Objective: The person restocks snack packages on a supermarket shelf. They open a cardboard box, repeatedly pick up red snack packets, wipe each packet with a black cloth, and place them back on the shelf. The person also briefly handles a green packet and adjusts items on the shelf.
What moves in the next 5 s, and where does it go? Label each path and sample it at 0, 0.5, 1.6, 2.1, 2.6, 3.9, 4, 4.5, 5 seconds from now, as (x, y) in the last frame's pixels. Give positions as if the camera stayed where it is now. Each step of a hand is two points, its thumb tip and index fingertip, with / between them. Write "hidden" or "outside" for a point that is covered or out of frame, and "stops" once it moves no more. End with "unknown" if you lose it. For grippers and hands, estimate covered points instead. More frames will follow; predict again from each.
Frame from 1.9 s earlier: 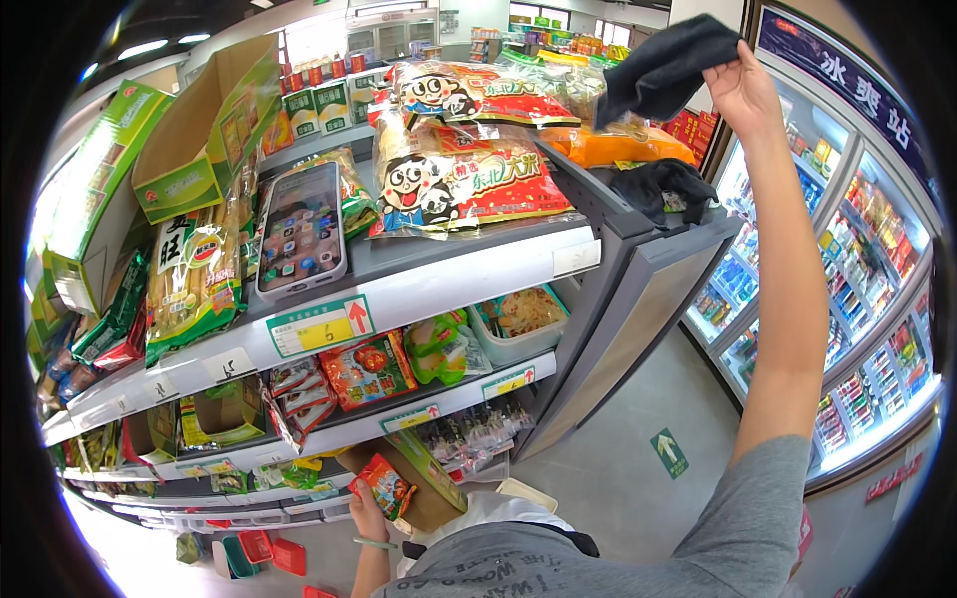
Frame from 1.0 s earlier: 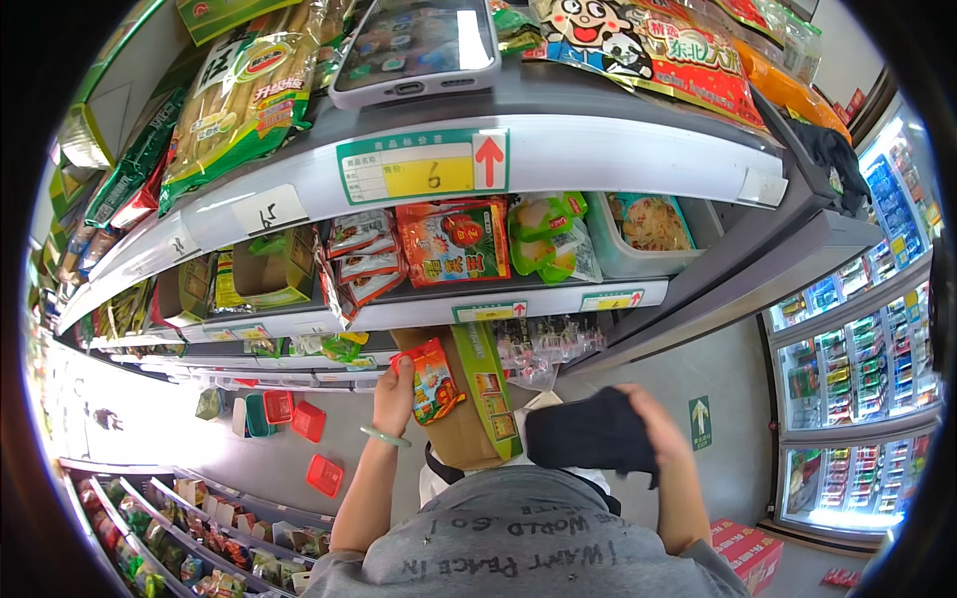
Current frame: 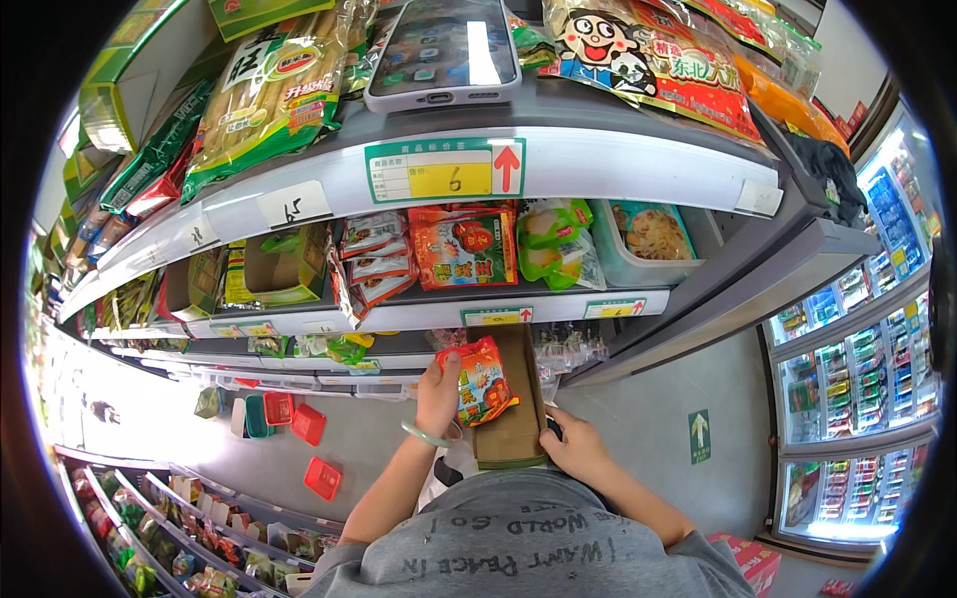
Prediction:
black cloth: (553, 428) (563, 429) (589, 413) (591, 393) (611, 405) (553, 426) stops
red snack packet: (481, 383) (450, 393) (517, 388) (539, 409) (504, 387) (498, 342) (497, 340) (498, 347) (506, 349)
left hand: (451, 354)/(459, 360) (411, 375)/(435, 370) (448, 381)/(511, 352) (491, 418)/(541, 378) (498, 389)/(486, 371) (486, 338)/(478, 327) (490, 329)/(482, 313) (488, 325)/(480, 304) (505, 358)/(501, 343)
right hand: (542, 432)/(544, 405) (565, 413)/(571, 402) (552, 447)/(596, 393) (528, 450)/(584, 370) (659, 388)/(645, 366) (532, 432)/(553, 410) (534, 433)/(553, 422) (543, 428)/(555, 428) (539, 426)/(554, 427)

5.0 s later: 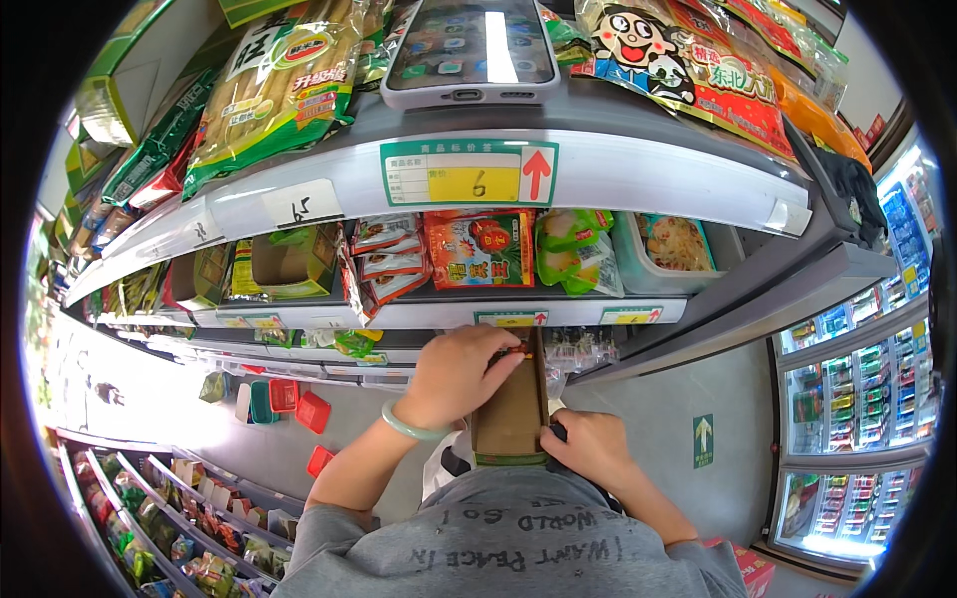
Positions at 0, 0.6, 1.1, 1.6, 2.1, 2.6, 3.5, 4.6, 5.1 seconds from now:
black cloth: (558, 429) (560, 438) (475, 450) (443, 418) (494, 401) (484, 406) (461, 417) (423, 384) (404, 406)
long green cardboard box: (510, 404) (506, 403) (409, 408) (382, 387) (394, 386) (387, 383) (263, 361) stops
red snack packet: (517, 351) (505, 348) (417, 345) (400, 337) hidden hidden hidden hidden hidden
bunch of red snack packets: (480, 250) (480, 250) (480, 250) (480, 250) (480, 250) (474, 260) (448, 385) (424, 434) (417, 439)
left hand: (516, 361)/(513, 345) (488, 418)/(476, 375) (408, 429)/(400, 380) (395, 396)/(392, 358) (385, 382)/(380, 366) (387, 386)/(381, 370) (386, 430)/(377, 383) (415, 445)/(426, 410) (414, 440)/(423, 404)
right hand: (547, 429)/(562, 431) (547, 436)/(566, 438) (465, 448)/(486, 448) (436, 415)/(452, 420) (473, 372)/(495, 372) (500, 263)/(518, 214) (453, 392)/(477, 361) (440, 382)/(430, 367) (398, 421)/(385, 400)

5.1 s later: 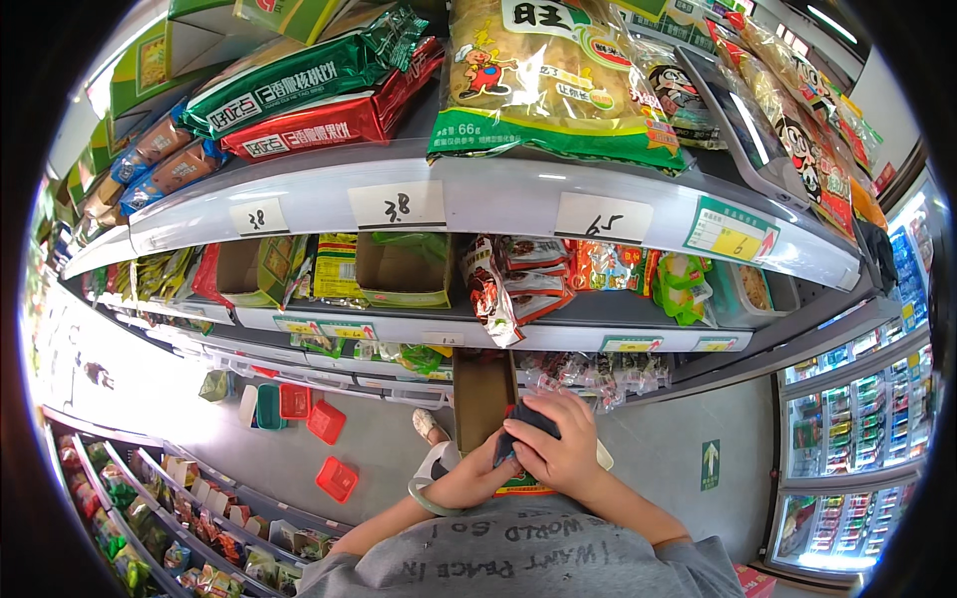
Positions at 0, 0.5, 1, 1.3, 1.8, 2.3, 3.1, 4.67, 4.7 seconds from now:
black cloth: (526, 428) (704, 338) (770, 290) (758, 252) (515, 445) (559, 409) (564, 406) (509, 444) (506, 447)
bunch of red snack packets: (520, 460) (528, 447) (518, 446) (514, 443) (505, 425) (505, 432) (536, 427) (528, 423) (528, 424)
smartphone in a pale case: (742, 121) (742, 121) (721, 89) (691, 68) (699, 78) stops
left hand: (520, 461)/(526, 425) (516, 457)/(525, 425) (506, 457)/(515, 424) (503, 453)/(509, 419) (504, 446)/(504, 410) (496, 440)/(496, 411) (470, 418)/(504, 408) (444, 382)/(528, 397) (447, 384)/(529, 400)
right hand: (515, 443)/(509, 423) (722, 328)/(722, 304) (756, 135)/(777, 165) (765, 109)/(779, 132) (520, 450)/(522, 421) (572, 373)/(554, 370) (598, 426)/(581, 390) (510, 479)/(516, 451) (507, 477)/(515, 450)

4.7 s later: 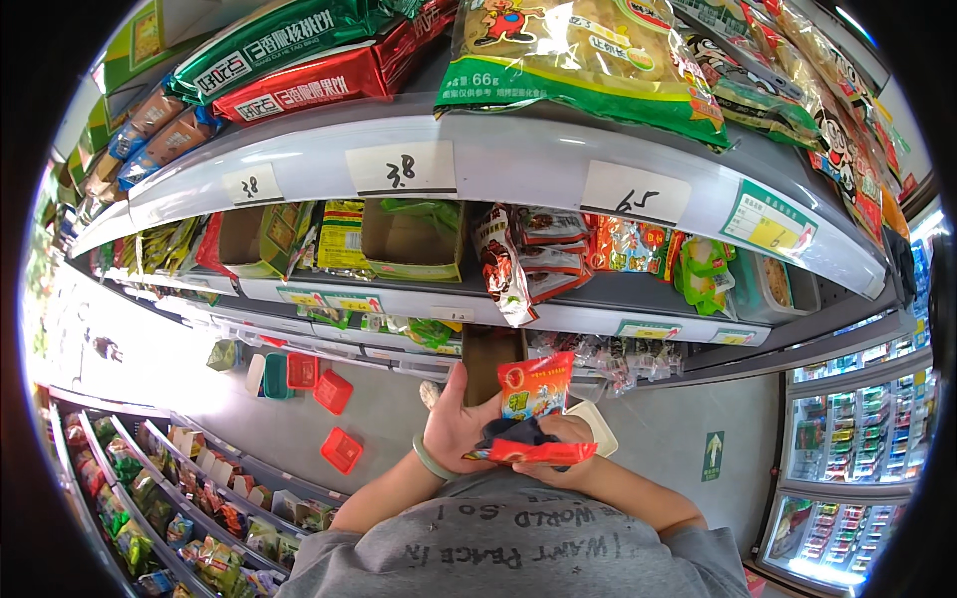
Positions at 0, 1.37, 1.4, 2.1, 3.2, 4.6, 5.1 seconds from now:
black cloth: (513, 431) (591, 410) (594, 409) (573, 400) (553, 399) (554, 411) (587, 350)
long green cardboard box: (487, 359) (487, 359) (487, 359) (487, 359) (487, 359) (496, 385) (499, 386)
bunch of red snack packets: (537, 408) (511, 404) (513, 404) (524, 420) (501, 407) hidden hidden
left hand: (454, 362)/(539, 382) (511, 409)/(519, 386) (515, 410)/(522, 387) (524, 421)/(528, 394) (466, 378)/(477, 372) (478, 309)/(473, 299) (488, 336)/(481, 315)
right hand: (512, 462)/(521, 434) (622, 395)/(607, 382) (621, 401)/(609, 385) (569, 379)/(569, 371) (503, 440)/(500, 411) (538, 421)/(538, 420) (592, 354)/(613, 328)

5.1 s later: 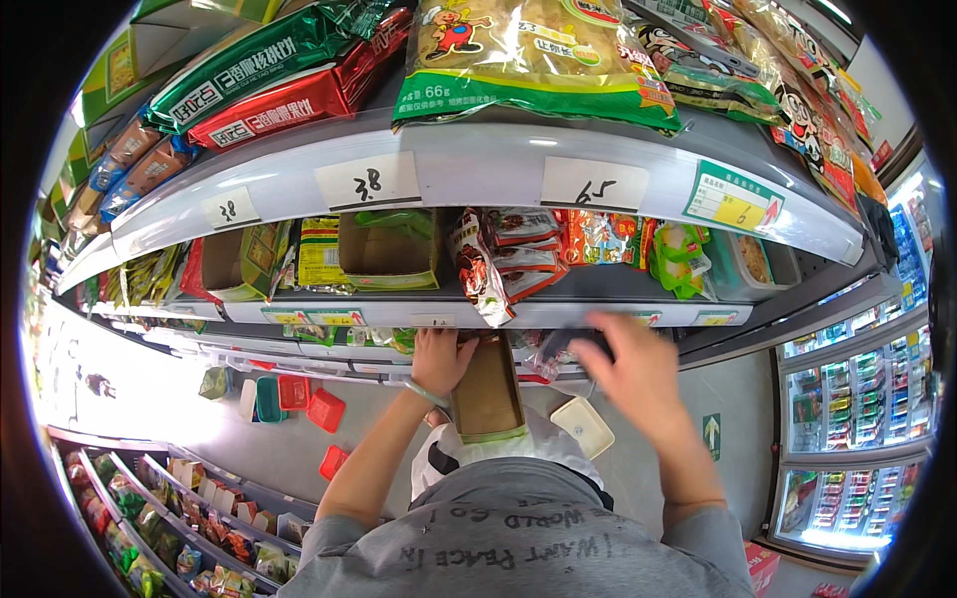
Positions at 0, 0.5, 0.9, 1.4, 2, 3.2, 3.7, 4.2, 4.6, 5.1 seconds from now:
black cloth: (568, 344) (604, 327) (630, 314) (659, 298) (665, 301) (580, 426) (533, 378) (564, 387) (573, 364) (518, 387)
long green cardboard box: (487, 389) (487, 385) (489, 385) (487, 384) (486, 384) (476, 363) stops
bunch of red snack packets: (603, 238) (603, 238) (592, 242) (591, 255) (592, 262) (513, 387) (518, 451) (533, 425) (537, 422) (524, 429)
left hand: (472, 340)/(464, 320) (475, 384)/(471, 360) (476, 387)/(473, 366) (474, 388)/(473, 367) (475, 387)/(473, 367) (501, 400)/(500, 370) (529, 431)/(533, 400) (526, 415)/(540, 392) (515, 397)/(537, 392) (488, 380)/(525, 375)
right hand: (574, 347)/(592, 320) (604, 221)/(607, 210) (632, 214)/(636, 194) (613, 266)/(614, 212) (615, 280)/(611, 213) (595, 364)/(599, 356) (519, 421)/(505, 391) (568, 424)/(564, 384) (580, 367)/(577, 349) (513, 432)/(512, 387)

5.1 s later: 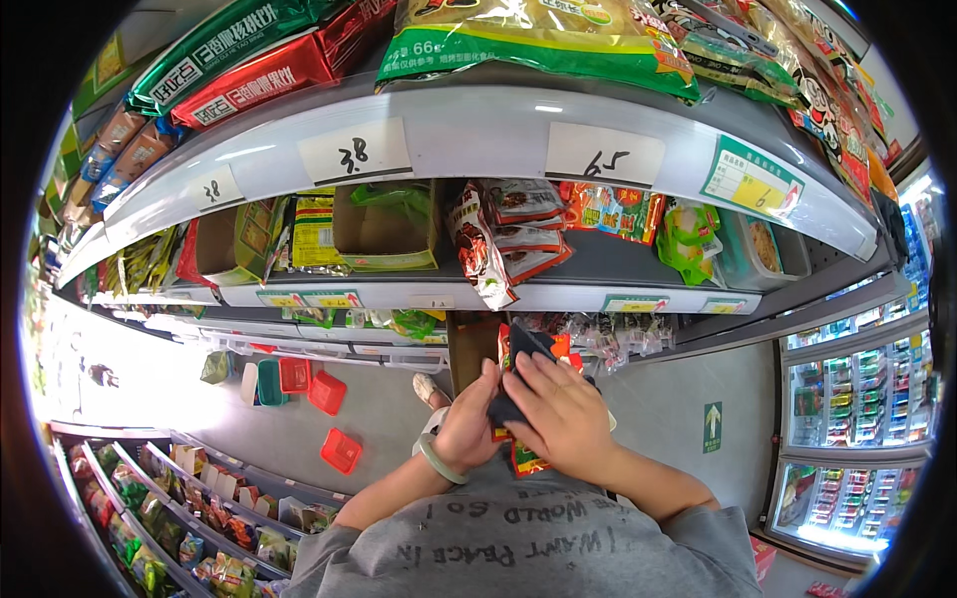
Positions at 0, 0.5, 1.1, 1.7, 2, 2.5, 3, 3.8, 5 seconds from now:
black cloth: (520, 374) (524, 370) (587, 397) (541, 368) (516, 410) (516, 403) (546, 370) (537, 369) (599, 387)
bunch of red snack packets: (526, 419) (526, 418) (541, 404) (540, 422) (534, 395) (550, 398) (542, 414) (562, 404) (529, 402)
left hand: (490, 365)/(528, 361) (511, 376)/(524, 354) (511, 375)/(521, 354) (508, 383)/(545, 385) (488, 363)/(531, 358) (500, 374)/(542, 371) (529, 386)/(550, 368) (498, 393)/(528, 384) (529, 402)/(532, 364)
right hand: (515, 420)/(515, 373) (525, 415)/(524, 379) (601, 367)/(580, 351) (554, 425)/(546, 372) (549, 457)/(537, 416) (546, 452)/(530, 409) (588, 414)/(570, 373) (617, 365)/(582, 340) (618, 339)/(595, 349)

